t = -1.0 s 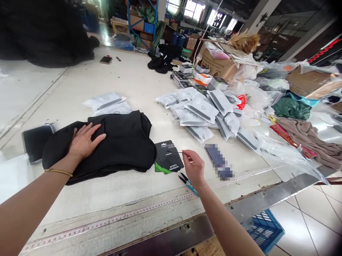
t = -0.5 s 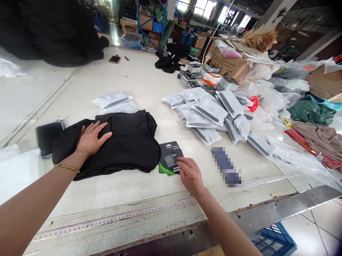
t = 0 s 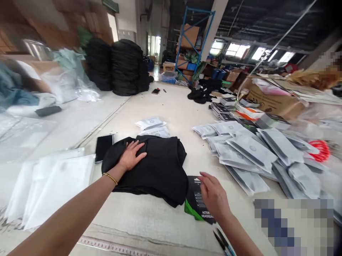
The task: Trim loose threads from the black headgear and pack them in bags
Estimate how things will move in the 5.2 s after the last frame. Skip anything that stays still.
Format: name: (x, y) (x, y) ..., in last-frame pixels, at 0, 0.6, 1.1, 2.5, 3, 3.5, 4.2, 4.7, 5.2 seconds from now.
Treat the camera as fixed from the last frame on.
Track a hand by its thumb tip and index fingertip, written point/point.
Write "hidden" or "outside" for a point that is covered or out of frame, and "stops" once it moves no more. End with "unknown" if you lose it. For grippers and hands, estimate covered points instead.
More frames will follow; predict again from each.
frosted ROCKBROS bag: (155, 132) (157, 132) (134, 198) (121, 251) outside outside outside (51, 190) (40, 197)
black headgear: hidden hidden hidden hidden hidden hidden hidden (151, 244) (151, 235)
left hand: (146, 153)/(144, 144) (146, 154)/(145, 144) (139, 147)/(137, 145) outside outside/(104, 243) outside outside (47, 176)/(23, 164) (79, 199)/(79, 181)
right hand: (204, 183)/(197, 178) (161, 135)/(164, 135) (157, 185)/(156, 175) outside outside outside outside outside/(152, 249) outside/(166, 246)

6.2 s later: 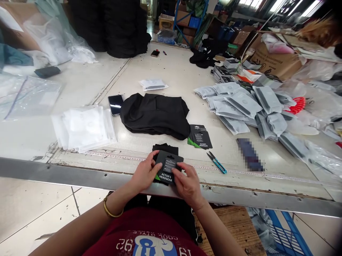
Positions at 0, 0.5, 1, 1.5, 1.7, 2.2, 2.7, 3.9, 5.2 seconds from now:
black headgear: (165, 150) (166, 151) (165, 163) (164, 163) (163, 164) (150, 162) (135, 159) (145, 168) (145, 190)
black and green label card: (168, 169) (170, 171) (204, 141) (200, 139) stops
left hand: (161, 164)/(159, 152) (164, 168)/(161, 153) (163, 171)/(162, 157) (158, 177)/(156, 159) (165, 185)/(159, 157) (140, 173)/(137, 157) (104, 159)/(110, 161) (130, 167)/(130, 159) (135, 158)/(137, 159)
right hand: (179, 174)/(173, 169) (178, 170)/(183, 166) (212, 140)/(217, 140) (182, 163)/(183, 166) (168, 173)/(167, 170) (167, 168)/(169, 160) (168, 171)/(173, 157) (179, 160)/(180, 151) (167, 164)/(167, 160)

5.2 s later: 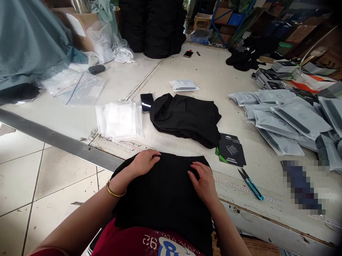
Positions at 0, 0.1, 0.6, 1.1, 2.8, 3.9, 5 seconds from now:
teal thread snips: (251, 184) (251, 184) (251, 184) (251, 184) (202, 173) (220, 163) (259, 191)
black headgear: (166, 192) (165, 193) (166, 194) (167, 195) (170, 193) (171, 188) (171, 168)
left hand: (160, 157)/(161, 158) (160, 157)/(163, 159) (163, 160)/(165, 160) (165, 161)/(169, 163) (165, 162)/(172, 165) (154, 161)/(154, 154) (152, 135)/(151, 127)
right hand: (190, 171)/(190, 166) (190, 171)/(190, 166) (190, 171)/(191, 166) (170, 163)/(170, 153) (203, 174)/(202, 170) (211, 162)/(214, 159) (213, 162)/(214, 160)

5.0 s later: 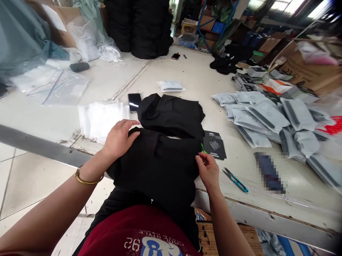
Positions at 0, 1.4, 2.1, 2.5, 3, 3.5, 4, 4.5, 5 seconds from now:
frosted ROCKBROS bag: (106, 119) (106, 119) (106, 119) (106, 119) (106, 119) (103, 118) (96, 117) stops
black headgear: (158, 165) (156, 167) (172, 148) (172, 116) stops
left hand: (138, 134)/(137, 126) (133, 160)/(130, 147) (129, 127)/(131, 121) (156, 113)/(153, 102) (135, 131)/(130, 123) (115, 131)/(114, 130) (117, 133)/(111, 126) (131, 149)/(128, 136) unknown
right hand: (196, 157)/(198, 155) (191, 161)/(194, 156) (218, 142)/(219, 131) (194, 124)/(198, 115) (188, 156)/(188, 148) (184, 167)/(182, 161) (189, 161)/(187, 158) (177, 91)/(176, 92) (164, 84)/(164, 87)

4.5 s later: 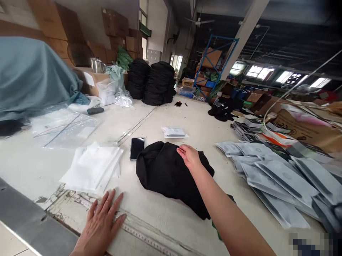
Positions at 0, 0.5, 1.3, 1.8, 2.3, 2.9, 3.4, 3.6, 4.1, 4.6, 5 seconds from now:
frosted ROCKBROS bag: (175, 132) (174, 132) outside outside outside outside outside outside (98, 164) (94, 169) (94, 169)
black and green label card: hidden hidden hidden hidden hidden hidden hidden hidden (183, 253) (188, 254) outside
right hand: (181, 145)/(181, 145) (169, 132)/(168, 133) outside outside outside outside outside outside outside/(193, 244) outside/(208, 247) outside

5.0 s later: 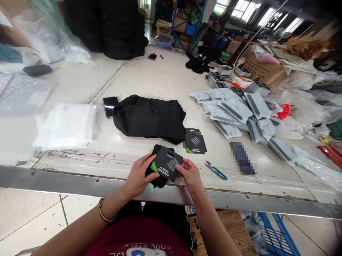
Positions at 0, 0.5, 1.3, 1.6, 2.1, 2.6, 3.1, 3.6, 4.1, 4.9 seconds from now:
black headgear: (158, 174) (161, 165) (147, 164) (147, 167) (148, 166) (148, 164) (143, 166) (143, 166) (149, 165) (137, 187)
black and green label card: (167, 163) (194, 143) stops
left hand: (156, 171)/(155, 155) (159, 179)/(156, 157) (136, 185)/(137, 182) (118, 158)/(120, 155) (129, 159)/(129, 156) (139, 154)/(143, 152) (134, 151)/(137, 154) (133, 154)/(139, 151) (131, 156)/(133, 144) (99, 208)/(108, 200)
right hand: (176, 163)/(180, 160) (201, 142)/(206, 139) (170, 164)/(173, 158) (173, 166)/(173, 158) (174, 160)/(174, 155) (160, 160)/(162, 155) (149, 158)/(147, 156) (149, 158)/(148, 157) (169, 157)/(171, 150) (177, 198)/(173, 196)

